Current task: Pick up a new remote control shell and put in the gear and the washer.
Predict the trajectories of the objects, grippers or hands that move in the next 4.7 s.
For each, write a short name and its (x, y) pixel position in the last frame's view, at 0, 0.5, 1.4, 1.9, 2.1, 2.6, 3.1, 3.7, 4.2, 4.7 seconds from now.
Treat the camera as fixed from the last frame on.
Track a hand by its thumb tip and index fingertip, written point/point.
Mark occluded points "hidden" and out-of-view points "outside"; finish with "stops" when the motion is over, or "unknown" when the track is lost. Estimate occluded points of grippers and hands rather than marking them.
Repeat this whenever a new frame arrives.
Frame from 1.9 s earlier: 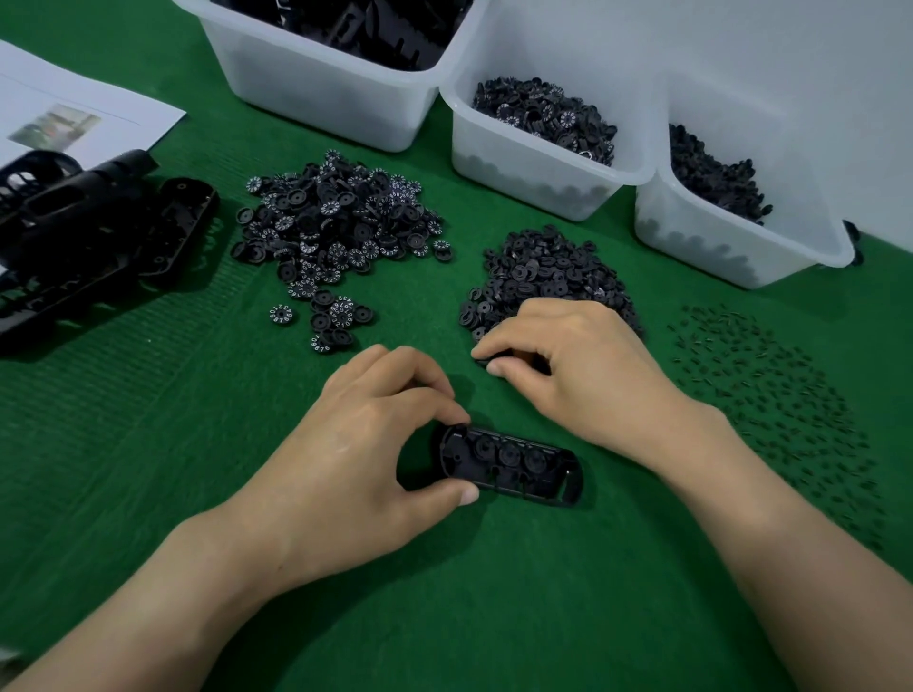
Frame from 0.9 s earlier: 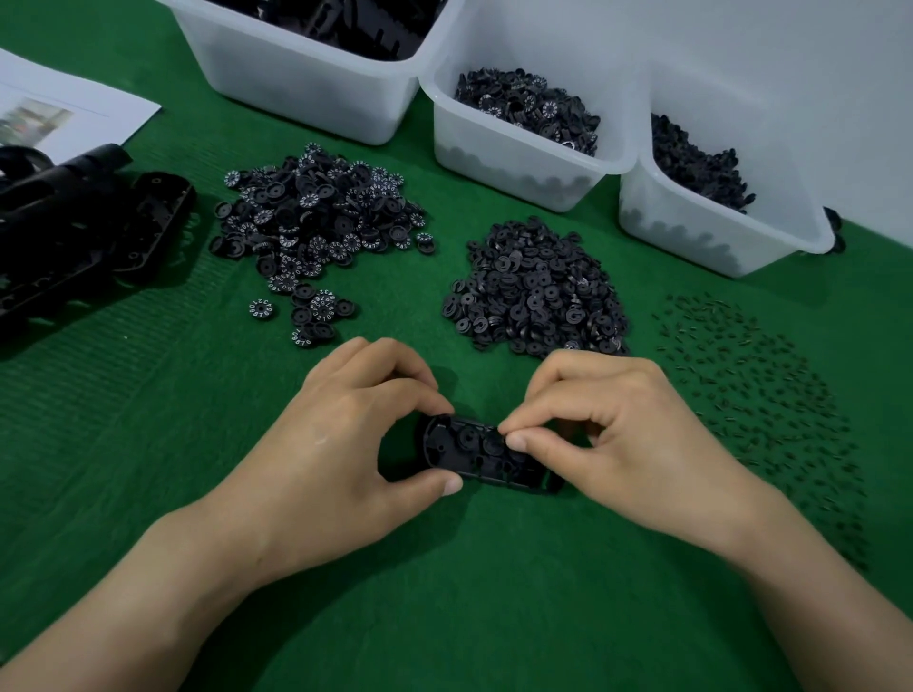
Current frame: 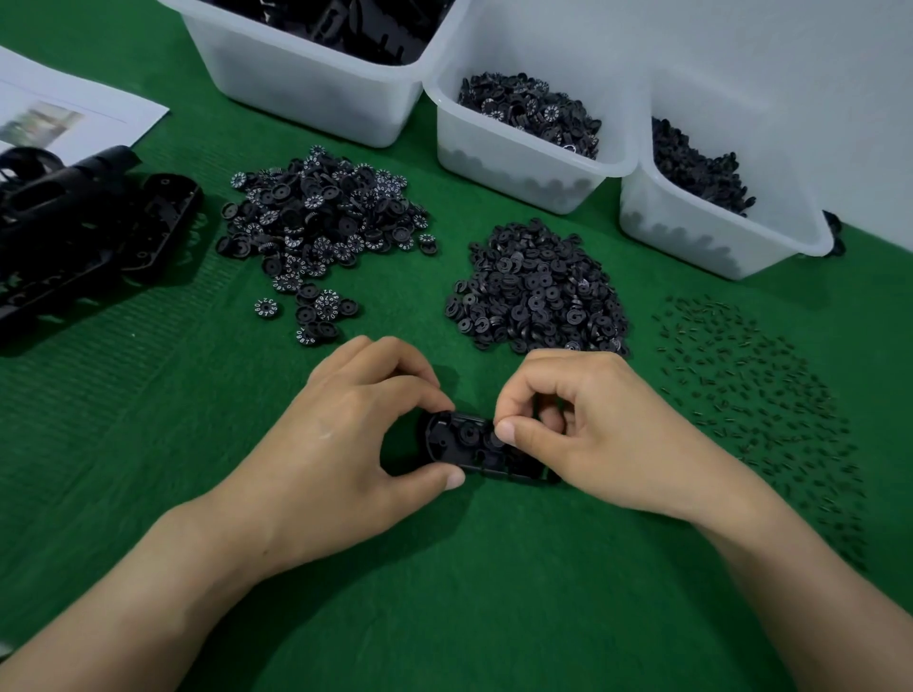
black remote control shell: (489, 448) (494, 448) (491, 448) (491, 452) (491, 452) (492, 455) (666, 587) (852, 641) (862, 645) (843, 641)
small black washer: hidden hidden (531, 418) (521, 442) (520, 445) (518, 449) hidden hidden hidden hidden
left hand: (470, 480)/(452, 422) (478, 479)/(456, 418) (478, 475)/(466, 414) (473, 481)/(464, 416) (481, 482)/(465, 417) (470, 486)/(465, 418) (657, 619)/(633, 526) (848, 685)/(785, 578) (864, 677)/(796, 591) (859, 676)/(793, 591)
right hand: (489, 431)/(499, 445) (515, 414)/(506, 422) (527, 425)/(519, 415) (521, 442)/(517, 432) (521, 448)/(517, 435) (539, 440)/(511, 440) (804, 459)/(798, 451) (892, 571)/(899, 568) (854, 578)/(849, 573) (855, 612)/(858, 616)

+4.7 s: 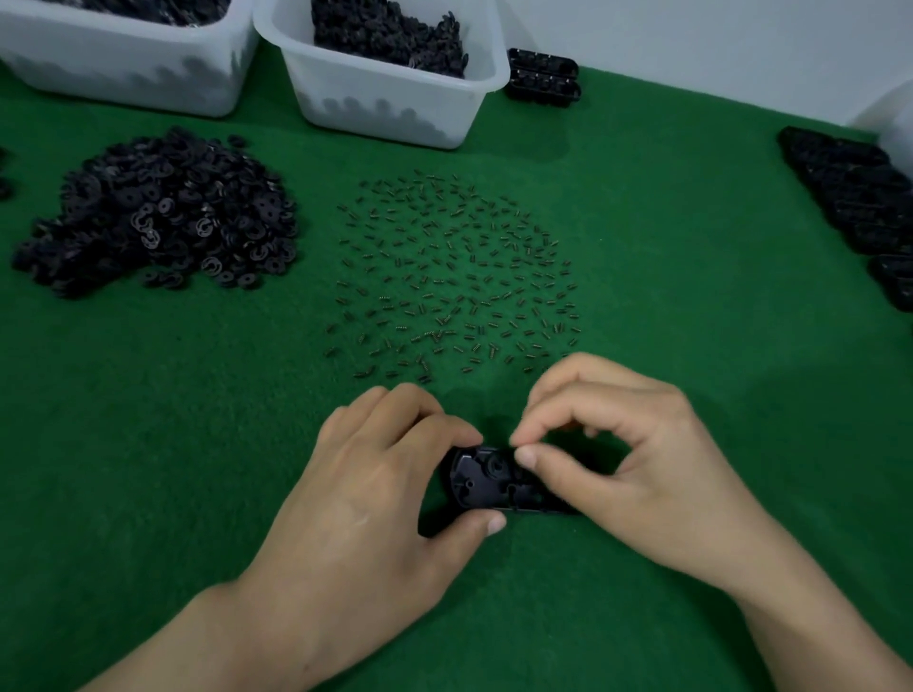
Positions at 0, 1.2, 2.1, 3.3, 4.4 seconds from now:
right hand: (517, 450)/(513, 453) (506, 464)/(503, 467) (570, 404)/(552, 395) (524, 459)/(526, 463) (549, 380)/(545, 385)

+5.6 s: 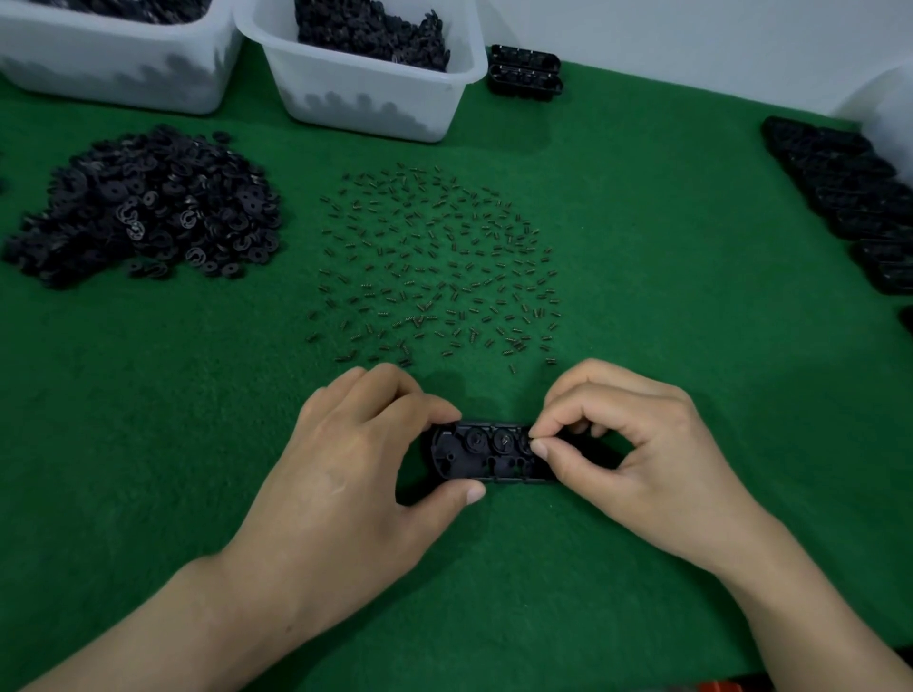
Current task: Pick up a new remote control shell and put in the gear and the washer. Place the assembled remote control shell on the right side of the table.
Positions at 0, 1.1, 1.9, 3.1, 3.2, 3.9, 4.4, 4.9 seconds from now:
black remote control shell: (502, 452) (568, 310) (541, 76) outside hidden hidden hidden hidden
left hand: (487, 484)/(463, 427) (484, 351)/(485, 268) (522, 128)/(516, 88) outside outside outside outside outside
right hand: (531, 443)/(533, 445) (565, 360)/(568, 349) (553, 123)/(550, 126) outside outside outside outside outside

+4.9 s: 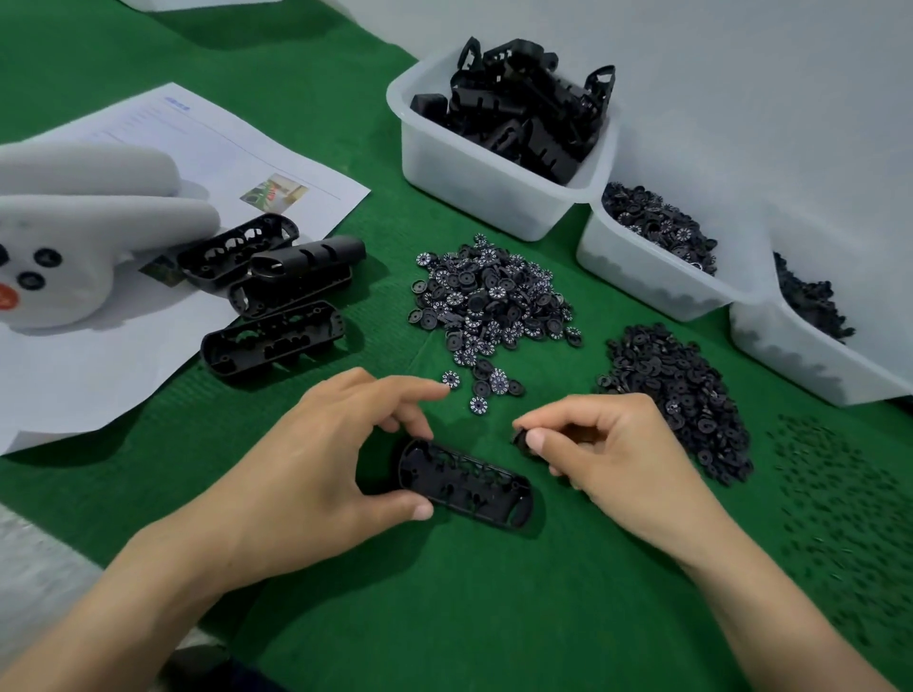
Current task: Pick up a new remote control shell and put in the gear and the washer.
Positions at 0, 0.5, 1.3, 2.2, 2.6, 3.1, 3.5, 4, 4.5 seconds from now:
small black gear: (521, 439) (528, 447) (439, 458) (448, 459) (435, 457) (445, 464) stops
small black gear: hidden (495, 435) hidden hidden hidden hidden (497, 437) (470, 471) (470, 469)
left hand: (444, 520)/(464, 395) (448, 516)/(462, 384) (446, 515)/(463, 379) (441, 511)/(457, 376) (443, 510)/(456, 373) (443, 513)/(458, 400) (446, 510)/(442, 468) (444, 510)/(447, 473) (445, 510)/(445, 476)
right hand: (523, 435)/(508, 431) (526, 457)/(514, 447) (451, 472)/(439, 465) (454, 465)/(436, 448) (450, 469)/(434, 454) (487, 428)/(473, 409) (491, 446)/(488, 429) (479, 478)/(468, 466) (476, 475)/(469, 469)

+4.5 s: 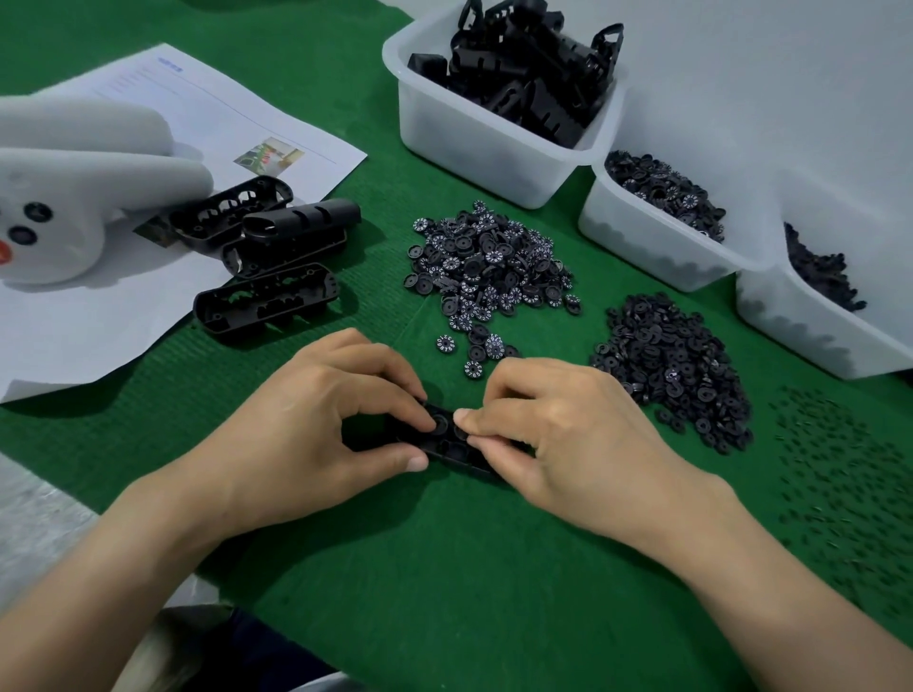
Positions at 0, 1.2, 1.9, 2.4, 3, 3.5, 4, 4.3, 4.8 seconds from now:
black remote control shell: (455, 444) (457, 443) (461, 445) (460, 444) (577, 481) (643, 522) stops
black gear with white markings: (445, 344) (445, 344) (446, 342) (455, 370) hidden hidden hidden hidden hidden
left hand: (435, 465)/(437, 435) (434, 466)/(439, 431) (436, 467)/(441, 433) (434, 466)/(439, 431) (560, 501)/(557, 459) (618, 546)/(615, 494) (638, 549)/(613, 487) stops
right hand: (469, 435)/(462, 430) (490, 442)/(479, 426) (445, 335)/(426, 312) (451, 370)/(441, 357) (668, 408)/(657, 399) (652, 400)/(612, 377) (661, 473)/(652, 467) (661, 459)/(643, 441) (641, 471)/(645, 467)

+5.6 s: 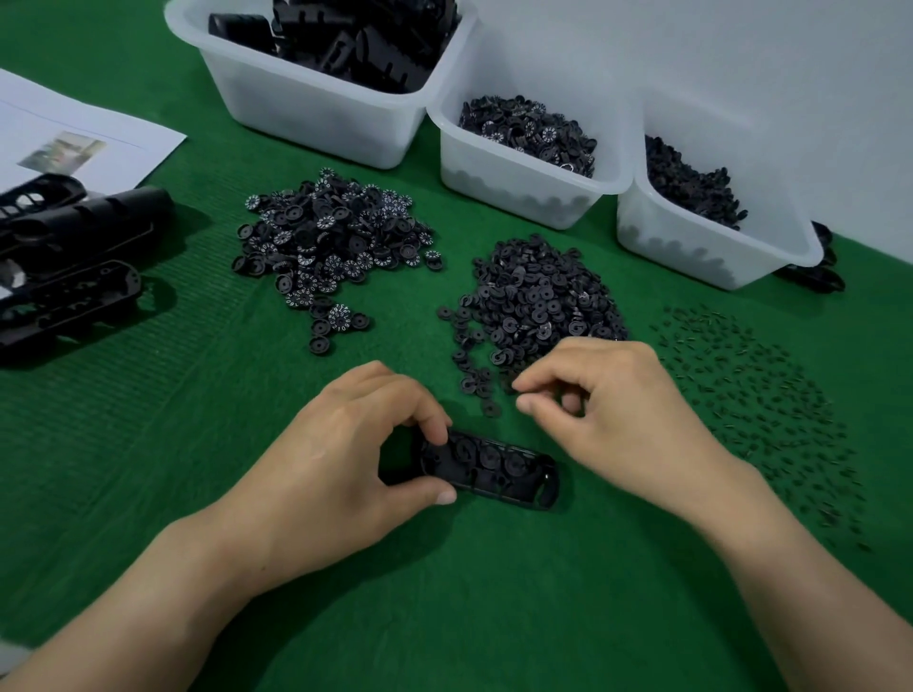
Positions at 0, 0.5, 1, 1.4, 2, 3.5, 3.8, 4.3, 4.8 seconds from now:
black remote control shell: (488, 468) (482, 468) (478, 467) (488, 469) (486, 470) (810, 624) (826, 623) (798, 613) (785, 607)
left hand: (470, 500)/(447, 445) (465, 499)/(446, 443) (465, 498)/(446, 445) (466, 499)/(447, 445) (466, 500)/(449, 445) (803, 657)/(805, 561) (838, 676)/(780, 563) (821, 660)/(759, 568) (826, 656)/(763, 565)
right hand: (508, 402)/(501, 397) (495, 454)/(491, 445) (498, 463)/(488, 450) (477, 387)/(455, 355) (521, 474)/(508, 453) (847, 520)/(856, 517) (842, 540)/(853, 551) (805, 586)/(811, 594) (778, 581)/(773, 585)

